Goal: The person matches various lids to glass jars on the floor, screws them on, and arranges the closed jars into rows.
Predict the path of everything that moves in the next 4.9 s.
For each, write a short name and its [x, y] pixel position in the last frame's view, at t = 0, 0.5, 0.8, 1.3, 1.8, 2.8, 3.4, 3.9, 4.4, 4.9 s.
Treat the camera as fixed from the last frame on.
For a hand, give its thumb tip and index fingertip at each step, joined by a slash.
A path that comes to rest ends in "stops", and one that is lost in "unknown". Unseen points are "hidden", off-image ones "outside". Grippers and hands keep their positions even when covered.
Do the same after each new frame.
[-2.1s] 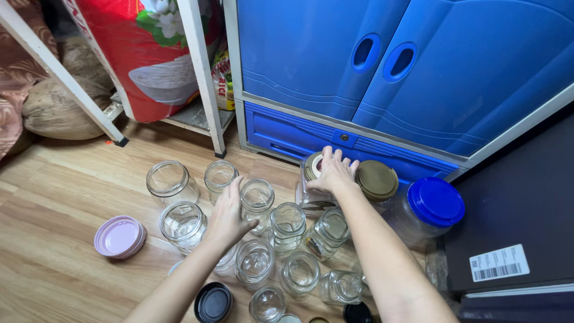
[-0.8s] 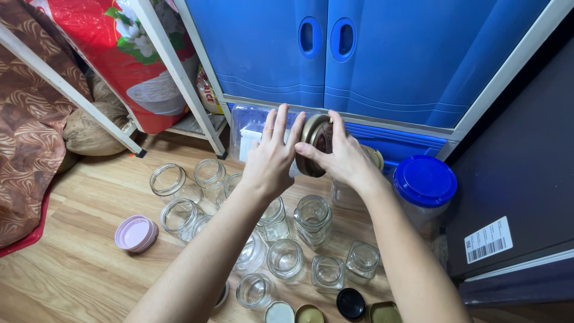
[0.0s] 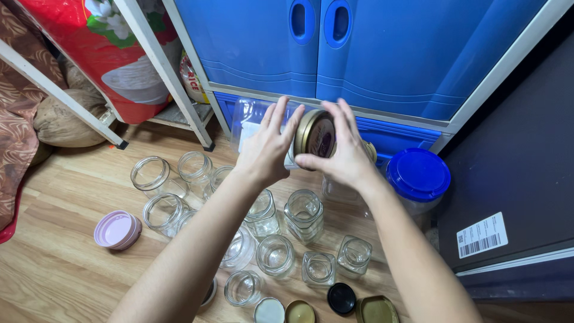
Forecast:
square clear plastic jar with label: [258, 131] [273, 136] [288, 144] [288, 145] [294, 160] [291, 168] [305, 174] stops
gold lid with red label: [317, 138] [312, 144] [314, 140] [319, 142] [394, 203] [392, 279] stops
clear plastic jar: [341, 188] [341, 188] [341, 188] [341, 188] [341, 188] [341, 188] [335, 149] [330, 147] [299, 123] [336, 127]
large plain gold lid: [369, 152] [369, 152] [369, 152] [369, 152] [369, 152] [347, 156] [361, 131] [359, 158] [363, 152] [410, 181]
left hand: [286, 169]/[303, 104] [290, 177]/[305, 109] [287, 182]/[294, 115] [287, 180]/[287, 115] [296, 180]/[265, 127] [297, 185]/[259, 141] [331, 189]/[308, 112] [321, 188]/[354, 107] [317, 167]/[359, 109] [322, 168]/[313, 88]
right hand: [300, 164]/[328, 102] [324, 180]/[297, 130] [327, 168]/[293, 147] [317, 171]/[306, 132] [407, 190]/[387, 167] [334, 169]/[365, 144] [346, 163]/[378, 100] [361, 197]/[341, 146] [349, 159]/[374, 116] [380, 222]/[402, 151]

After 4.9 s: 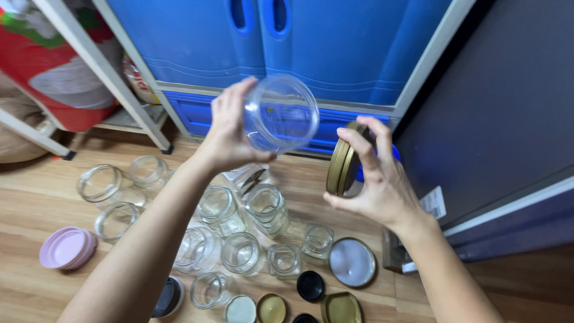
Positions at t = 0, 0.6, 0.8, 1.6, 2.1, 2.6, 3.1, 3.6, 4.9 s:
clear plastic jar: [276, 115] [315, 143] [307, 151] [290, 167] stops
large plain gold lid: [345, 161] [354, 258] [351, 258] [347, 264] stops
large ribbed plastic jar: [353, 184] [353, 184] [353, 184] [353, 184] [291, 107] [253, 136] [250, 140] [245, 144] [264, 135]
blue plastic lid: [391, 157] [391, 157] [391, 157] [368, 143] [342, 118] [314, 146] [308, 155] [310, 152] [323, 164]
left hand: [270, 157]/[252, 77] [321, 165]/[286, 119] [323, 167]/[275, 129] [341, 185]/[300, 131] [320, 172]/[312, 96] [205, 132]/[206, 99] [219, 126]/[180, 88] [269, 204]/[292, 100] [260, 203]/[314, 114]
right hand: [327, 203]/[338, 133] [344, 287]/[368, 242] [353, 284]/[369, 247] [345, 165]/[368, 113] [309, 164]/[353, 79] [306, 156]/[325, 98] [285, 192]/[310, 122] [290, 195]/[308, 112] [324, 211]/[298, 171]

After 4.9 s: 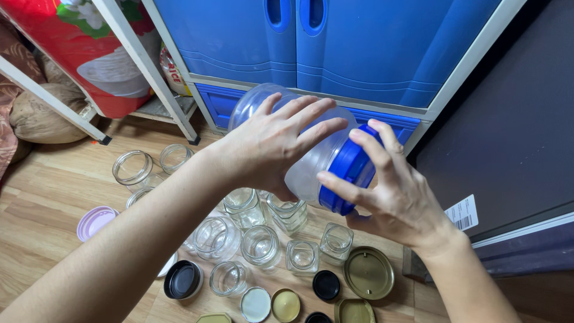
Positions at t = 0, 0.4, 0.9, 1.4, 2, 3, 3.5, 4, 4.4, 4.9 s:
large ribbed plastic jar: [291, 139] [298, 107] [331, 109] [386, 142] [376, 176] [368, 179] stops
blue plastic lid: [352, 170] [368, 161] [400, 161] [389, 231] [388, 240] [374, 242] [363, 235] stops
pink smiley lid: [96, 223] [96, 223] [96, 223] [96, 223] [96, 223] [96, 223] [96, 223] [96, 223] [102, 232] [128, 241]
pink smiley lid: [112, 238] [112, 238] [112, 238] [112, 238] [112, 238] [112, 238] [112, 238] [107, 240] [104, 241] [127, 249]
left hand: [284, 206]/[343, 120] [306, 167]/[378, 128] [327, 169]/[326, 61] [402, 173]/[349, 114] [395, 201]/[348, 155] [221, 232]/[233, 221] [69, 212]/[62, 200] [106, 214]/[106, 206] [113, 249]/[106, 234] [137, 257]/[136, 252]
right hand: [347, 217]/[325, 176] [373, 157]/[385, 110] [357, 189]/[425, 139] [359, 246]/[407, 222] [368, 255]/[408, 240] [366, 255]/[388, 243] [252, 272]/[246, 257] [199, 237]/[201, 243] [188, 266]/[183, 250] [159, 274]/[154, 264]

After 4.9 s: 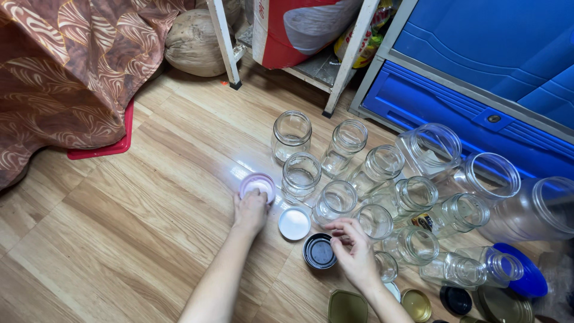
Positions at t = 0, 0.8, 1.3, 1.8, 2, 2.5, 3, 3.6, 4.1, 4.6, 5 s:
pink smiley lid: [257, 188] [238, 183] [231, 183] stops
pink smiley lid: [261, 196] [267, 200] [274, 195] [292, 140] [291, 129] [276, 114] [282, 113] [283, 125] [290, 127] [285, 127] [280, 128]
left hand: [267, 207]/[265, 202] [254, 194]/[249, 187] [281, 203]/[280, 198] [298, 154]/[293, 155] [297, 144]/[292, 143] [274, 129]/[278, 128] [276, 137]/[277, 125] [296, 150]/[271, 116] stops
right hand: [334, 240]/[328, 228] [297, 237]/[293, 229] [303, 214]/[299, 204] [308, 129]/[284, 139] [308, 116]/[289, 122] [278, 116]/[293, 91] [268, 120]/[290, 83] [281, 148]/[275, 111] [285, 120]/[308, 112] [270, 122]/[282, 102] [284, 149]/[270, 111]

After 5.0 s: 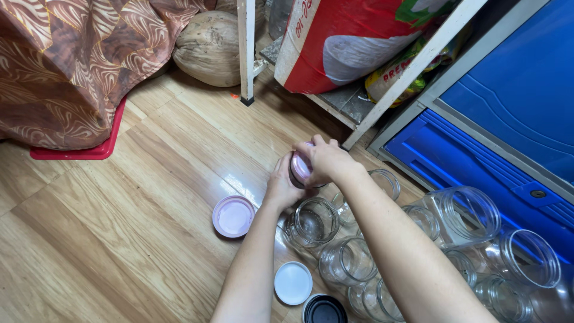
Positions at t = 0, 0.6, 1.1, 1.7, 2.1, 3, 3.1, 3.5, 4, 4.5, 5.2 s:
pink smiley lid: [233, 216] [233, 216] [240, 216] [348, 202] [352, 211] [318, 221] [319, 222] [321, 214] [322, 215] [319, 219] [317, 217]
pink smiley lid: [304, 164] [309, 161] [318, 157] stops
left hand: [316, 193]/[293, 149] [314, 195]/[293, 150] [231, 222]/[223, 199] [333, 208]/[334, 198] [303, 209]/[298, 189] [323, 245]/[306, 197] stops
right hand: [308, 191]/[296, 142] [300, 186]/[311, 136] [329, 199]/[354, 166] [345, 233]/[353, 186] [330, 230]/[359, 175] [325, 250]/[315, 193] [329, 253]/[311, 196] [309, 240]/[332, 198] [317, 233]/[342, 210] [326, 243]/[324, 194] [306, 238]/[334, 199]

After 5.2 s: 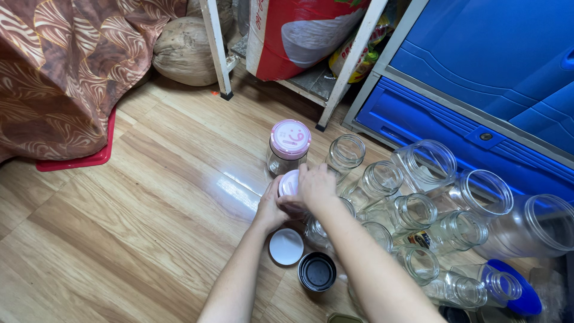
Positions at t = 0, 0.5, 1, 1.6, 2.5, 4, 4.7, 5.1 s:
white lid: [285, 247] [285, 247] [285, 247] [299, 251] [344, 214] [347, 208] [357, 212] [357, 212]
left hand: [302, 214]/[283, 175] [301, 215]/[284, 174] [301, 214]/[282, 173] [294, 268]/[301, 229] [339, 244]/[321, 186] [337, 240]/[321, 189] [338, 233]/[343, 230] [306, 295]/[325, 250]
right hand: [284, 206]/[306, 171] [295, 217]/[291, 167] [297, 206]/[302, 161] [365, 218]/[369, 206] [342, 239]/[333, 195] [343, 233]/[351, 180] [467, 220]/[460, 207] [377, 238]/[371, 224]

